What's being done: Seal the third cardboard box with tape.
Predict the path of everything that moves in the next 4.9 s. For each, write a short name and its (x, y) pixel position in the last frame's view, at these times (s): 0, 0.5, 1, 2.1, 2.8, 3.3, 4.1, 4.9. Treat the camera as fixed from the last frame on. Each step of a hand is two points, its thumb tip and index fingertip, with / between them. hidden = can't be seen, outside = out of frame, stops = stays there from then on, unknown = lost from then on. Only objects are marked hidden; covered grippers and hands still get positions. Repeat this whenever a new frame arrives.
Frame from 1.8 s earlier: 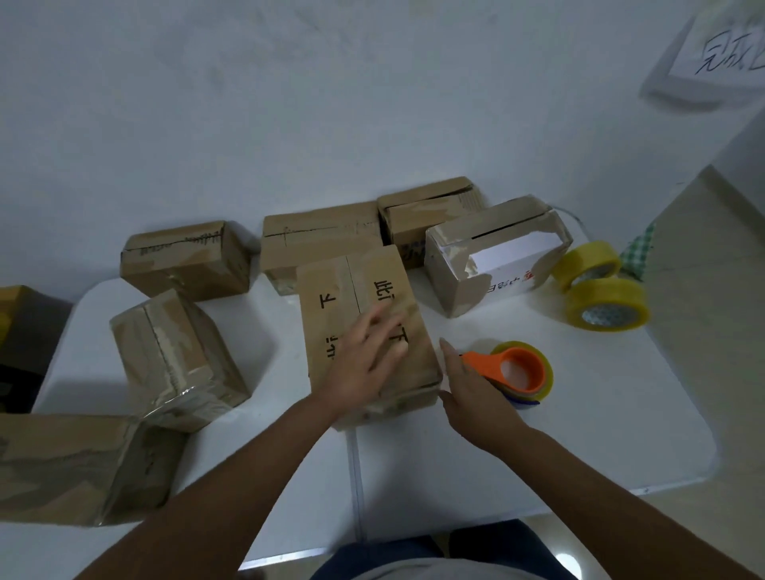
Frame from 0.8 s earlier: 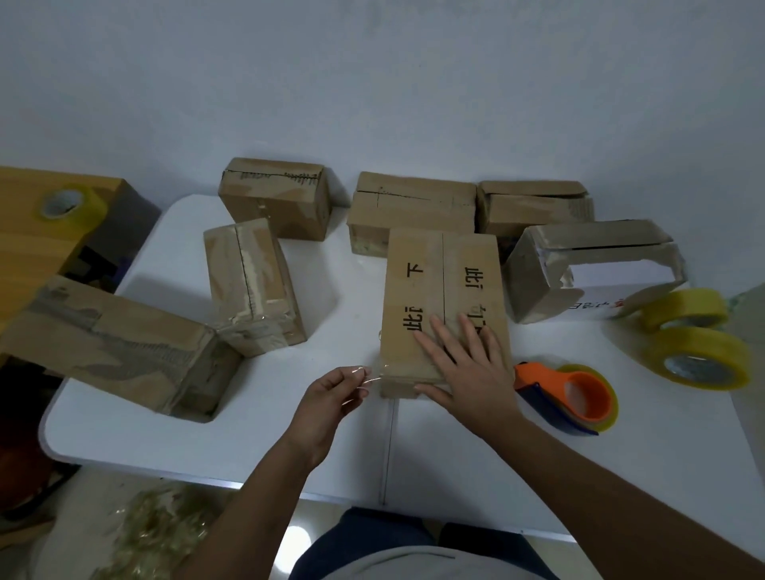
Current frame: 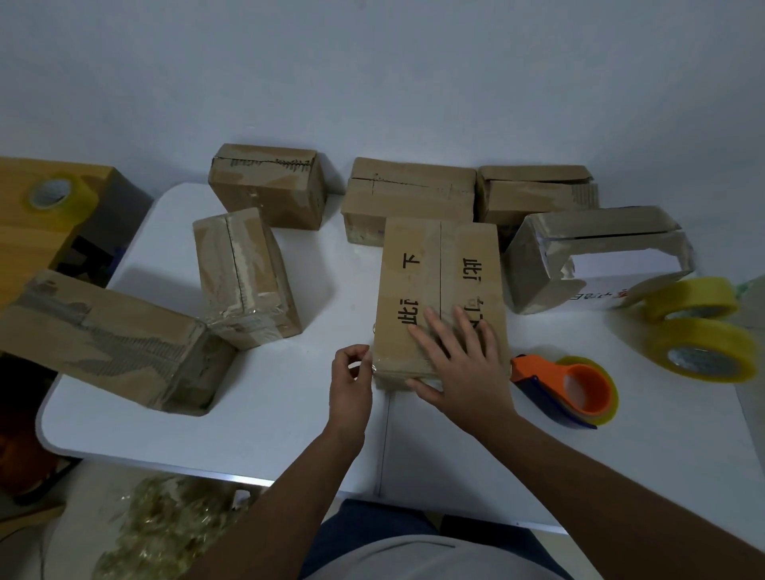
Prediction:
large cardboard box with black Chinese characters: (439, 299) (439, 299) (439, 299) (391, 331) (404, 319) (417, 307) (426, 294) (426, 294)
orange and blue tape dispenser: (565, 389) (565, 389) (565, 389) (565, 389) (565, 389) (560, 384) (560, 355) (538, 363)
left hand: (367, 352)/(368, 347) (373, 368)/(379, 346) (377, 377)/(376, 336) (391, 388)/(440, 349) (394, 370)/(412, 342) (427, 383)/(435, 332) (449, 341)/(453, 325) (487, 324)/(501, 329)
right hand: (410, 378)/(420, 325) (410, 379)/(420, 325) (410, 379)/(418, 326) (506, 324)/(520, 301) (483, 367)/(476, 364) (549, 389)/(569, 398) (599, 349)/(585, 358) (568, 340)/(556, 340)

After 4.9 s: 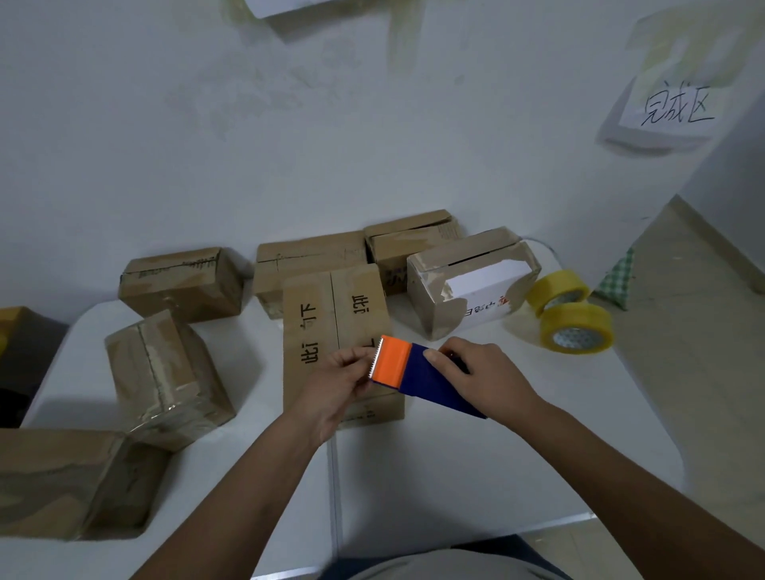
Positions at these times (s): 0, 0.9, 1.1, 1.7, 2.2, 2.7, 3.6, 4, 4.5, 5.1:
orange and blue tape dispenser: (428, 377) (444, 386) (441, 389) (473, 384) (464, 380) (454, 384) (441, 398) (440, 397) (444, 396) (479, 400)
left hand: (374, 355)/(386, 356) (303, 381)/(303, 385) (295, 385)/(296, 387) (259, 410)/(259, 411) (260, 412)/(261, 412) (284, 403)/(266, 411) (241, 412)/(259, 412) (250, 441)/(288, 403) (389, 387)/(395, 355) (391, 387)/(394, 355)
right hand: (427, 349)/(432, 353) (423, 362)/(446, 365) (422, 369)/(445, 365) (444, 358)/(476, 369) (436, 360)/(467, 361) (429, 365)/(463, 371) (426, 384)/(449, 378) (422, 377)/(454, 386) (424, 374)/(460, 388) (460, 381)/(490, 385)

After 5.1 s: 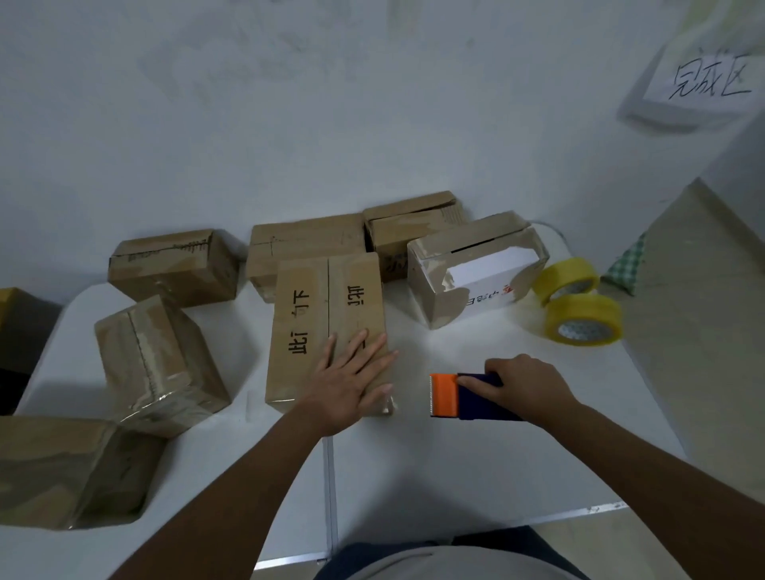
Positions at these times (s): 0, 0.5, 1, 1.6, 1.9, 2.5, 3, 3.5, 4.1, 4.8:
orange and blue tape dispenser: (478, 397) (484, 398) (473, 397) (504, 371) (474, 373) stops
left hand: (387, 381)/(392, 346) (392, 387)/(392, 347) (393, 385)/(393, 358) (392, 383)/(395, 354) (394, 381)/(397, 352) (391, 379)/(397, 343) (365, 398)/(372, 352) (390, 398)/(379, 350) (371, 397)/(379, 354) (371, 398)/(371, 348)
right hand: (459, 376)/(490, 379) (480, 382)/(497, 387) (464, 380)/(495, 380) (489, 352)/(515, 359) (473, 374)/(482, 374) (421, 377)/(414, 384) (433, 375)/(427, 381) (431, 371)/(425, 379) (397, 356)/(399, 356) (372, 391)/(394, 338)

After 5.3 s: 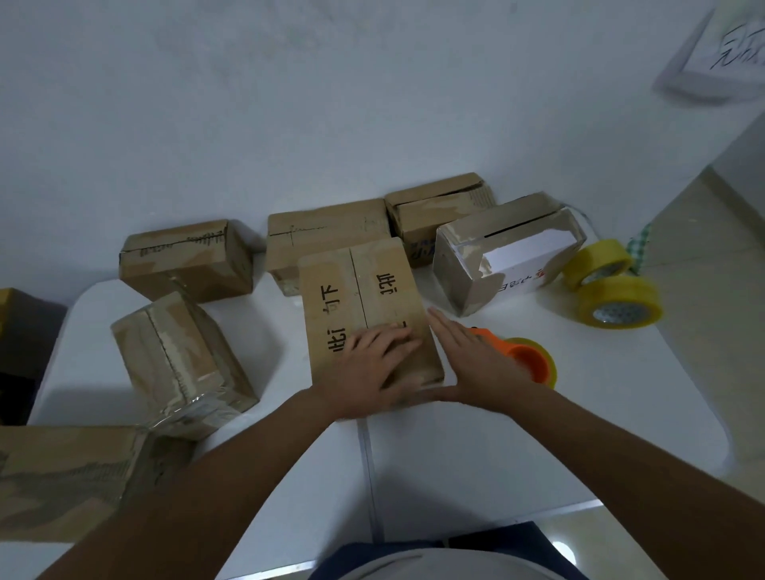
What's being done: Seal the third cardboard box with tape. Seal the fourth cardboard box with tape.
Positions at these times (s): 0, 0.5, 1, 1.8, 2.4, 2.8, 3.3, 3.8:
small cardboard box with shiny taped seam: (182, 365) (182, 365) (182, 365) (182, 365) (182, 365) (168, 356) (164, 338) (140, 331)
left hand: (418, 377)/(419, 336) (279, 396)/(310, 401) (291, 411)/(300, 409) (310, 402)/(312, 379) (280, 371)/(269, 367) (238, 354)/(210, 327) (202, 359)/(201, 317) (215, 363)/(210, 334)
right hand: (420, 394)/(427, 309) (353, 406)/(345, 351) (348, 409)/(347, 357) (348, 408)/(348, 354) (346, 401)/(348, 350) (322, 399)/(329, 356) (336, 379)/(334, 343) (333, 379)/(334, 345)

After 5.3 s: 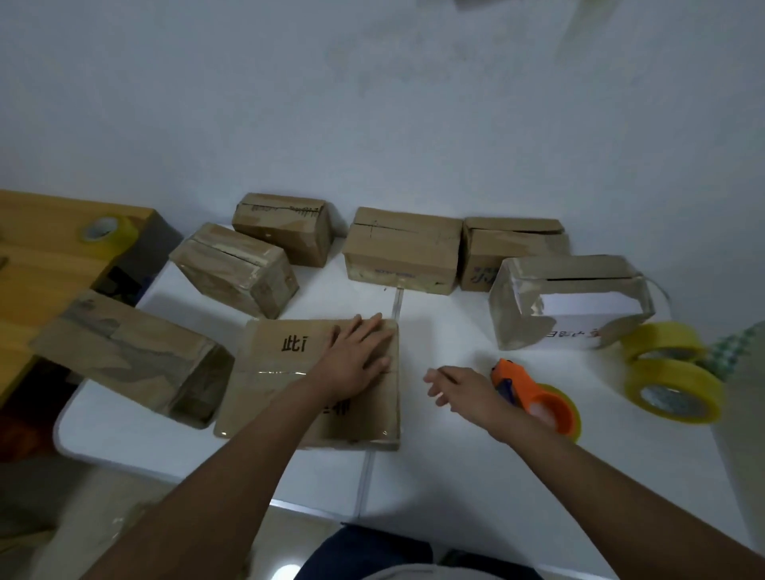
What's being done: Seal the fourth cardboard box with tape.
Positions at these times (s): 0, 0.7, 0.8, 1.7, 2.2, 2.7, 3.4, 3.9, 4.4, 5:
orange and blue tape dispenser: (538, 402) (538, 402) (538, 402) (538, 402) (538, 402) (538, 402) (538, 402) (538, 402) (537, 406) (565, 358)
small cardboard box with scribbled seam: (285, 227) (282, 223) (283, 224) (327, 196) (336, 202) (330, 198) (467, 343) (444, 363) (446, 366) (484, 382)
left hand: (387, 358)/(392, 326) (248, 218)/(245, 207) (249, 223)/(240, 207) (300, 180)/(299, 171) (329, 207)/(321, 185) (280, 198)/(280, 189) (439, 304)/(428, 291) (412, 336)/(435, 309) (414, 380)/(440, 341) (449, 396)/(472, 358)
right hand: (430, 371)/(425, 387) (317, 232)/(330, 232) (307, 228)/(327, 228) (373, 223)/(385, 209) (386, 233)/(407, 226) (400, 191)/(400, 204) (510, 375)/(524, 376) (517, 388)/(492, 392) (502, 402)/(508, 368) (592, 348)/(584, 371)

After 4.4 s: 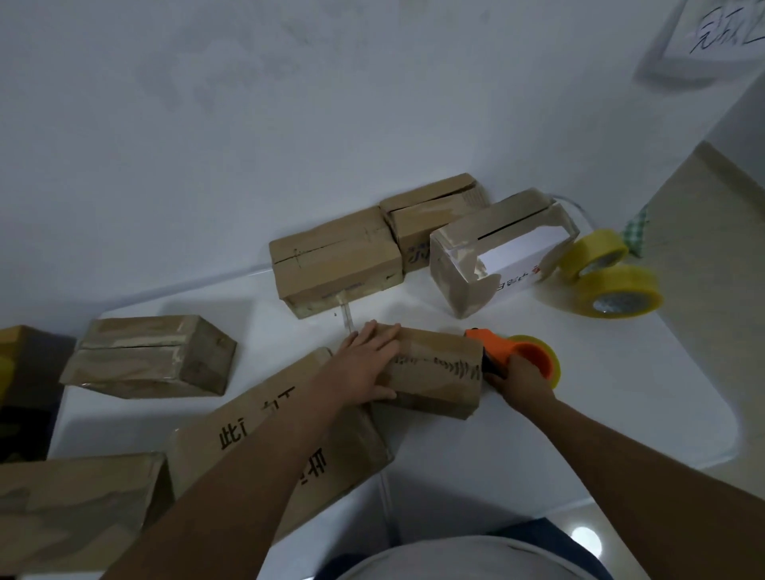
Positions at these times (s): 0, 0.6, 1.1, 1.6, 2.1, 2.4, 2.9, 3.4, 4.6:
orange and blue tape dispenser: (514, 360) (526, 311) (496, 352) (498, 349) (497, 350) (491, 351) (515, 349) (504, 355) (499, 352)
small cardboard box with scribbled seam: (421, 370) (464, 371) (487, 381) (487, 381) (487, 381) (487, 381) (487, 381) (487, 381) (485, 371)
left hand: (395, 393)/(403, 342) (435, 394)/(441, 346) (457, 387)/(461, 362) (439, 319)/(454, 328) (449, 324)/(457, 327) (432, 329)/(446, 330) (377, 331)/(383, 335) (382, 353)/(386, 362) (437, 366)/(414, 310)
right hand: (484, 373)/(476, 338) (546, 298)/(547, 321) (499, 324)/(510, 341) (506, 327)/(504, 333) (507, 327)/(504, 332) (488, 324)/(497, 329) (499, 324)/(520, 327) (483, 333)/(516, 334) (479, 329)/(513, 332)

